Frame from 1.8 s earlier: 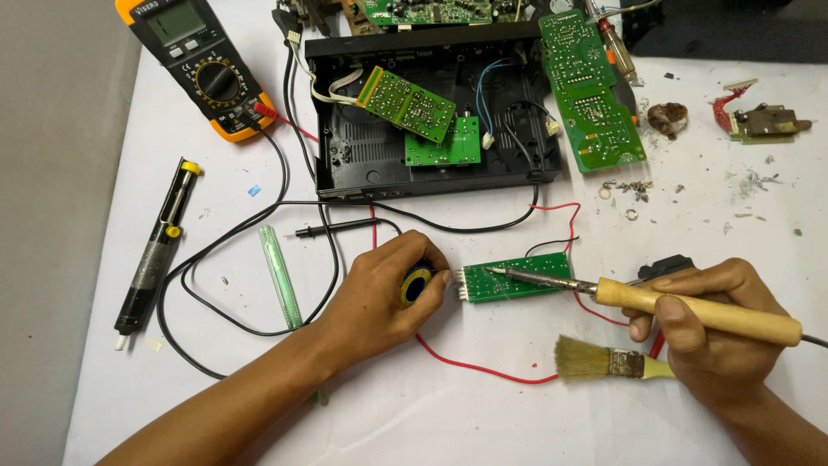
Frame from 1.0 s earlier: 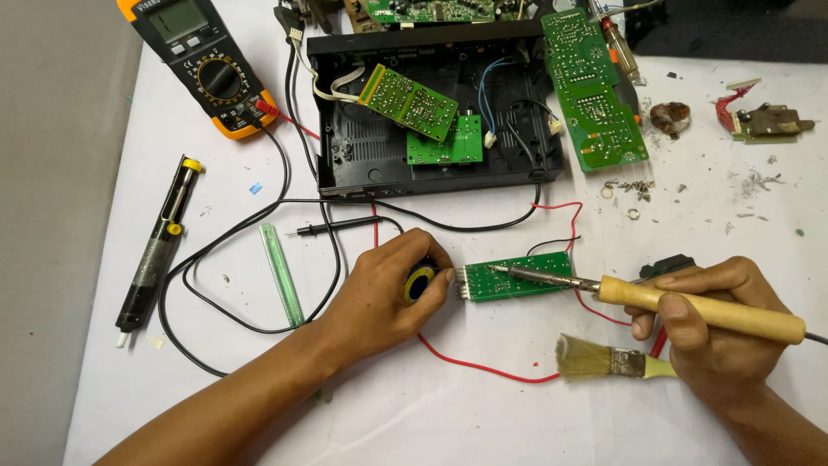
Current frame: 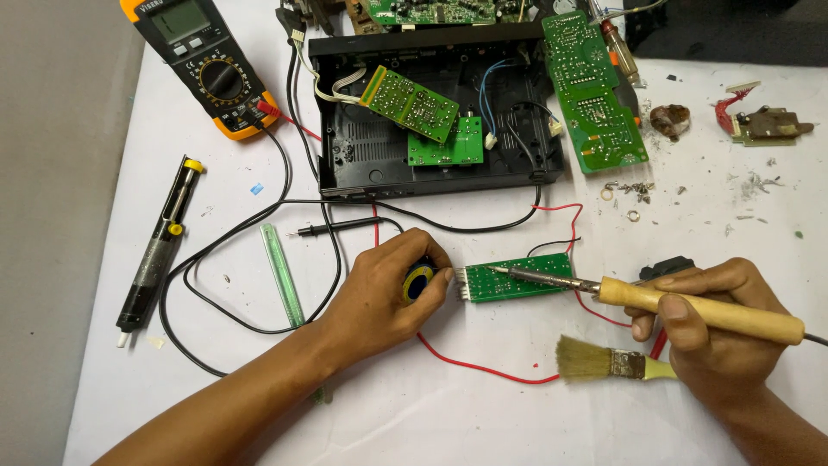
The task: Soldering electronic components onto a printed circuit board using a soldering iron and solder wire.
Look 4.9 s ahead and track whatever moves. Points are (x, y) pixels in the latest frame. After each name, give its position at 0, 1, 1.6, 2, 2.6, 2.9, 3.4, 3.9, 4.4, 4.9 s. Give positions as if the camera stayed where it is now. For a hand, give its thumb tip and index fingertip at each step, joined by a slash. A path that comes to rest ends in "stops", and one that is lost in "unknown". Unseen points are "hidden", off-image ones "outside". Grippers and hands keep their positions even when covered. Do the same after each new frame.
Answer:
wooden-handled soldering iron: (646, 299) (674, 283) (678, 280) (682, 269) (682, 260) (686, 250) (679, 258) (652, 280) (639, 286) (637, 291)
blue and yellow solder wire spool: (418, 283) (432, 325) (419, 306) (407, 275) (402, 261) (405, 260) (401, 264) (407, 279) stops
left hand: (445, 276)/(443, 277) (460, 326)/(464, 323) (452, 301)/(451, 298) (430, 267)/(423, 267) (432, 251)/(430, 250) (425, 252)/(425, 252) (425, 255)/(417, 253) (433, 274)/(425, 269) stops
right hand: (667, 291)/(680, 290) (718, 283)/(723, 281) (725, 280)/(727, 278) (732, 264)/(731, 264) (737, 269)/(721, 254) (727, 255)/(725, 245) (728, 264)/(722, 253) (683, 280)/(686, 270) (660, 286)/(668, 274) (655, 289)/(671, 278)

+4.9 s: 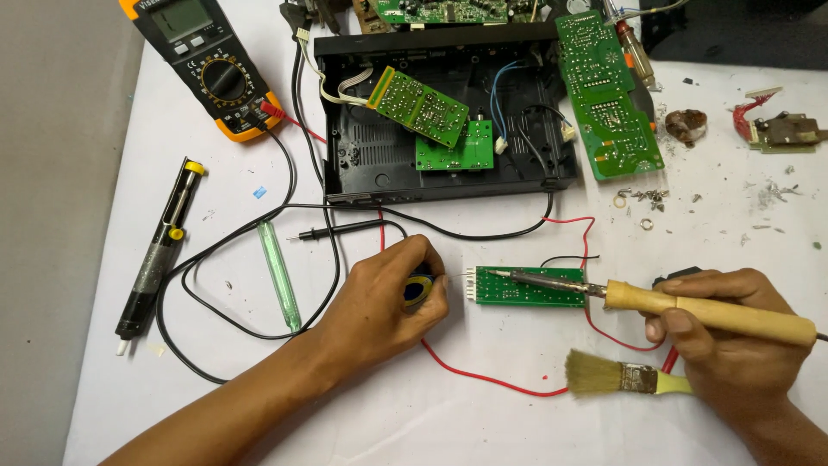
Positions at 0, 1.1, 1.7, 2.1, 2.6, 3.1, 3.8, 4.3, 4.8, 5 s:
wooden-handled soldering iron: (648, 302) (645, 300) (645, 301) (645, 301) (645, 301) (646, 299) (653, 294) (705, 265) outside outside
blue and yellow solder wire spool: (415, 289) (416, 289) (416, 289) (416, 289) (419, 288) (420, 288) (416, 286) (411, 281) (423, 301) (432, 323)
left hand: (440, 287)/(432, 282) (439, 286)/(431, 281) (441, 286)/(433, 281) (441, 284)/(433, 281) (442, 285)/(434, 280) (442, 285)/(434, 280) (442, 283)/(433, 280) (439, 275)/(430, 274) (451, 292)/(446, 290) (457, 314)/(458, 309)
right hand: (667, 300)/(684, 288) (665, 303)/(678, 287) (663, 302)/(675, 286) (664, 304)/(679, 288) (664, 303)/(679, 287) (665, 299)/(680, 286) (677, 295)/(685, 284) (746, 267)/(721, 286) outside outside

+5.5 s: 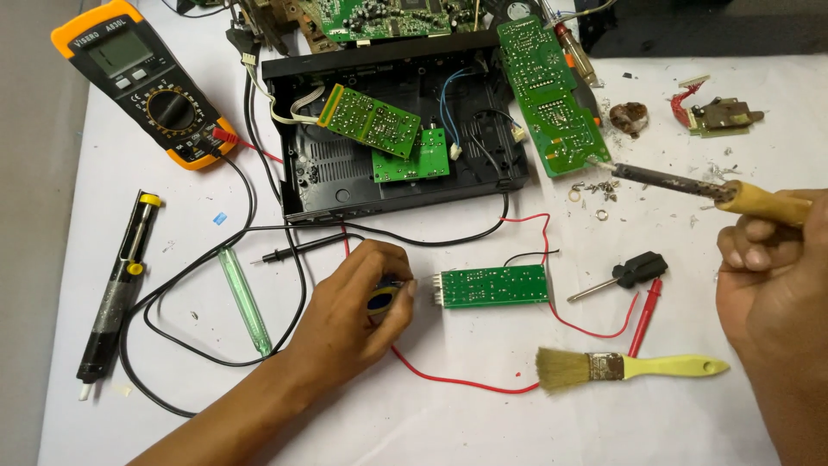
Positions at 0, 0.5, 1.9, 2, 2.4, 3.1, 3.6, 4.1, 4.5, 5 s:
wooden-handled soldering iron: (766, 205) (707, 230) (600, 275) stops
right hand: (818, 193)/(775, 215) (772, 220)/(732, 230) (622, 267)/(632, 266) stops

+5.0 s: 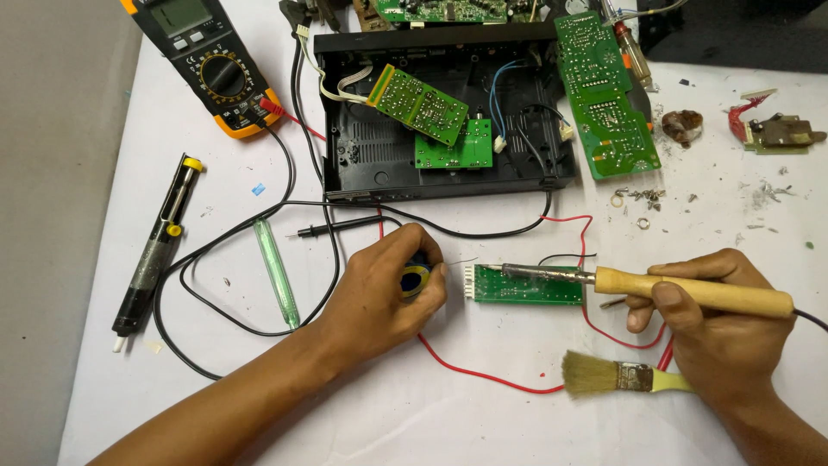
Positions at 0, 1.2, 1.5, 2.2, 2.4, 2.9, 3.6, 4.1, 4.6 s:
wooden-handled soldering iron: (637, 285) (635, 284) (635, 285) (635, 284) (635, 284) (647, 278) (644, 278) outside outside
right hand: (661, 280)/(671, 278) (660, 282)/(670, 279) (661, 281)/(666, 277) (662, 282)/(669, 277) (662, 282)/(671, 277) (678, 274)/(682, 272) (676, 274)/(679, 272) outside outside

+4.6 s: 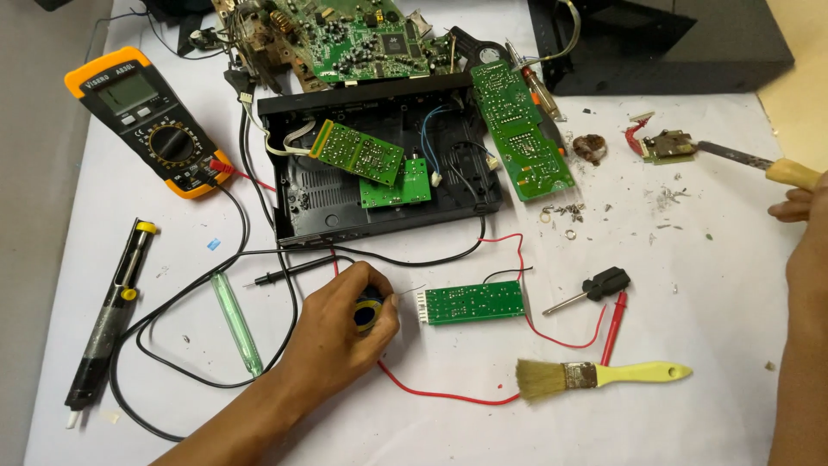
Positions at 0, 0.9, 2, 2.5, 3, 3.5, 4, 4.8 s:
wooden-handled soldering iron: (792, 175) (787, 175) (716, 171) (708, 173) (742, 179) (587, 278) (569, 294) (565, 291)
right hand: outside/(784, 206) outside/(786, 187) (737, 163)/(748, 165) (724, 165)/(740, 165) (774, 192)/(755, 182) (610, 271)/(615, 268) (587, 282)/(590, 282) (584, 281)/(584, 283)

